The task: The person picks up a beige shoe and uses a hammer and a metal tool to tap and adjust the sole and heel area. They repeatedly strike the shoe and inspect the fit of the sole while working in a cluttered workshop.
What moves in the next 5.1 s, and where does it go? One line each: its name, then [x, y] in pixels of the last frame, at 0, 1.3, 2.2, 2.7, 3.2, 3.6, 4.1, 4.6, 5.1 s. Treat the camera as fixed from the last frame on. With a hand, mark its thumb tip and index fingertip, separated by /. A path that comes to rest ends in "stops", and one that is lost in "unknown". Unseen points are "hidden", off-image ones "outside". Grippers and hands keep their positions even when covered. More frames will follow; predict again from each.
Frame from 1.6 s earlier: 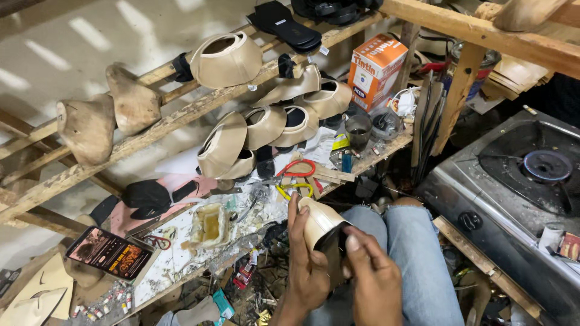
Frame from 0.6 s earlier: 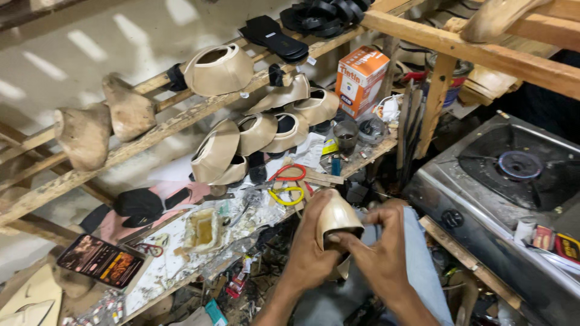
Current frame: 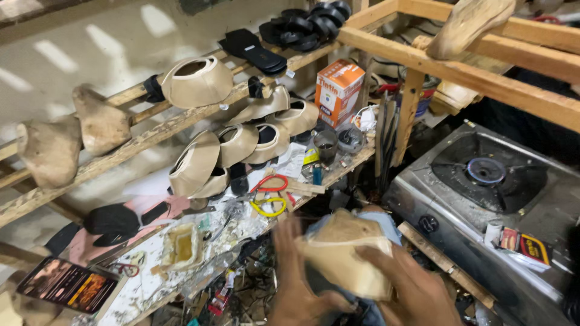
beige shoe on a wooden last: [349, 256] [526, 187] [369, 248] [365, 244] [375, 257] [386, 265] [381, 267] [376, 272] [381, 277]
dark metal lasting pincers: hidden hidden hidden hidden [420, 241] [401, 196] [414, 225] [387, 244] [384, 238]
left hand: [351, 291]/[283, 218] [339, 237]/[345, 230] [360, 216]/[350, 197] [354, 208]/[357, 204] [367, 223]/[376, 208] [383, 232]/[382, 213] [369, 229]/[380, 223] [372, 237]/[386, 232] [379, 242]/[385, 232]
right hand: [370, 286]/[369, 233] [558, 171]/[551, 168] [416, 270]/[410, 268] outside [403, 254]/[409, 237] [394, 219]/[407, 215] [410, 242]/[423, 234] [408, 256]/[400, 242] [417, 256]/[414, 252]

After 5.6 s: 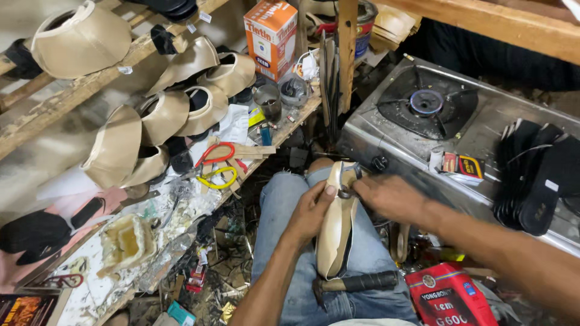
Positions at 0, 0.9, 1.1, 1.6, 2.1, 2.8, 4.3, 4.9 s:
beige shoe on a wooden last: [336, 222] [346, 221] [353, 221] [335, 224] [329, 227] [329, 230] [333, 222] [320, 208]
dark metal lasting pincers: [349, 192] [377, 193] [384, 195] [353, 186] [341, 188] [344, 193] [389, 216] [356, 211]
left hand: [333, 189]/[344, 187] [360, 207]/[348, 178] [367, 203]/[356, 183] [338, 184]/[340, 172] [325, 186]/[340, 178] [331, 182]/[347, 184] [354, 233]/[347, 203] [332, 220]/[328, 193]
right hand: [366, 197]/[359, 189] [381, 204]/[376, 188] [389, 206]/[386, 192] [378, 198]/[375, 188] [363, 205]/[360, 193] [365, 206]/[367, 200] [366, 224]/[362, 222] [350, 228]/[353, 216]

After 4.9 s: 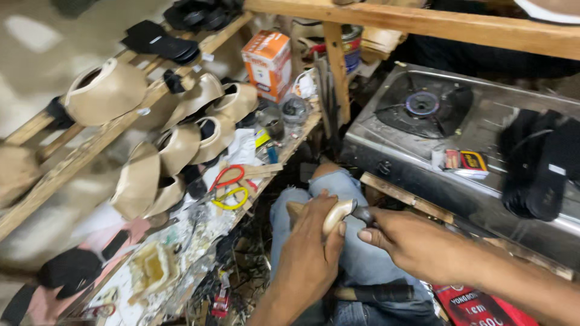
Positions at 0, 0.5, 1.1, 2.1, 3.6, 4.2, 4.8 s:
beige shoe on a wooden last: [328, 216] [302, 208] [297, 209] [283, 216] [304, 212] [304, 216] [304, 210]
dark metal lasting pincers: [364, 216] [321, 207] [311, 204] [302, 218] [303, 257] [327, 245] [300, 248]
left hand: [340, 226]/[334, 200] [303, 204]/[311, 194] [299, 198]/[306, 192] [289, 218]/[291, 203] [284, 249]/[280, 232] [293, 265]/[287, 245] [281, 254]/[280, 238]
right hand: [360, 233]/[363, 221] [337, 220]/[331, 210] [327, 217]/[322, 206] [317, 236]/[312, 216] [323, 259]/[318, 249] [307, 247]/[311, 255] [305, 257]/[308, 244]

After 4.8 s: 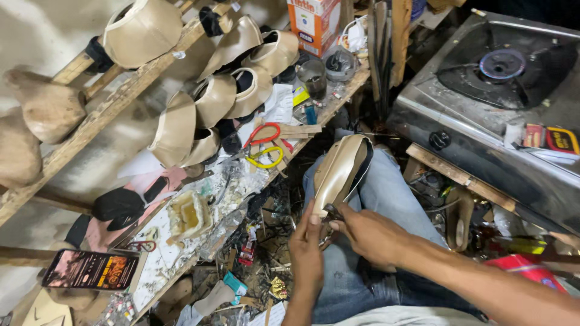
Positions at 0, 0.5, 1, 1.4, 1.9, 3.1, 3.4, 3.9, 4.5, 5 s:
beige shoe on a wooden last: [342, 175] [343, 177] [339, 178] [342, 178] [358, 166] [373, 193] [373, 195] [375, 198] stops
dark metal lasting pincers: [333, 214] [333, 216] [331, 215] [270, 124] [275, 116] stops
hammer with black-wrapped handle: [398, 264] [398, 264] [398, 264] [398, 264] [398, 264] [462, 226] [455, 215] [434, 150] [397, 167] [413, 197]
left hand: [314, 217]/[314, 202] [322, 212]/[317, 194] [320, 204]/[311, 188] [331, 203]/[322, 192] [367, 144]/[345, 125] [346, 145]/[354, 151] [349, 143]/[356, 151] [350, 146]/[356, 154] [341, 160]/[360, 154] [335, 159]/[368, 154]
right hand: [339, 224]/[342, 211] [332, 233]/[337, 230] [336, 224]/[342, 219] [266, 128]/[266, 112] [379, 179]/[398, 144] [445, 195]/[438, 196] [430, 181]/[419, 187] [426, 160]/[410, 171] [397, 164]/[402, 174] [409, 194]/[401, 186]

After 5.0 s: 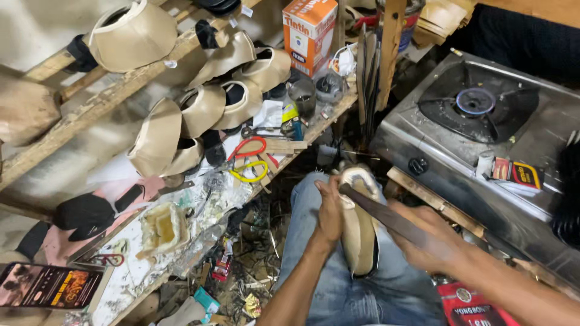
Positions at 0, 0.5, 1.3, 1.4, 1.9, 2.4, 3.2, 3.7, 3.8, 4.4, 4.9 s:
beige shoe on a wooden last: [359, 222] [358, 224] [297, 191] [280, 188] [351, 223] [323, 208] [322, 219] [313, 214] [320, 208] [510, 82] [509, 88]
hammer with black-wrapped handle: [394, 222] [376, 241] [350, 259] [329, 291] hidden hidden [307, 277] stops
left hand: [319, 179]/[352, 175] [320, 183]/[346, 175] [265, 151]/[268, 138] [219, 156]/[231, 142] [349, 246]/[321, 190] [320, 215]/[315, 188] [281, 226]/[287, 220] [275, 199]/[280, 190] [284, 195]/[285, 182] [346, 201]/[344, 193] [334, 202]/[335, 193]
right hand: [390, 218]/[382, 210] [392, 253]/[392, 242] [355, 277]/[355, 262] [340, 286]/[345, 267] [380, 246]/[345, 220] [366, 221]/[356, 186] [292, 240]/[298, 217] [330, 247]/[333, 195] [336, 243]/[344, 198] [495, 124]/[556, 79] [498, 130]/[541, 84]

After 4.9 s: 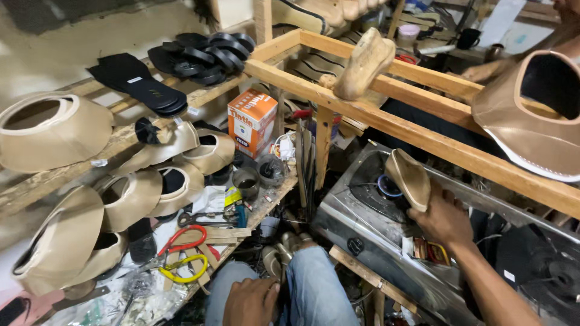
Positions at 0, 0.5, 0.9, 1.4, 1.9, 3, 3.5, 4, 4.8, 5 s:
beige shoe on a wooden last: [409, 179] [256, 284] [257, 297] [242, 298] [235, 297] [246, 282] [231, 309] [231, 304] [237, 286] [248, 281]
dark metal lasting pincers: [201, 219] [201, 219] [201, 219] [201, 219] [191, 218] [248, 284] [281, 290] [260, 286] [247, 305] [254, 311]
left hand: [276, 289]/[277, 278] [262, 278]/[244, 244] [251, 295]/[246, 280] [237, 309]/[237, 276] [228, 304]/[217, 287] [243, 303]/[231, 275] [239, 296]/[226, 265] [212, 306]/[172, 281] [219, 323]/[207, 303] [237, 318]/[222, 290]
right hand: [407, 213]/[429, 178] [284, 266]/[285, 221] [268, 295]/[257, 278] [255, 286]/[246, 267] [189, 229]/[196, 204] [274, 304]/[269, 293] [270, 284]/[272, 298] [247, 316]/[243, 289] outside/[246, 293] [260, 325]/[264, 321]

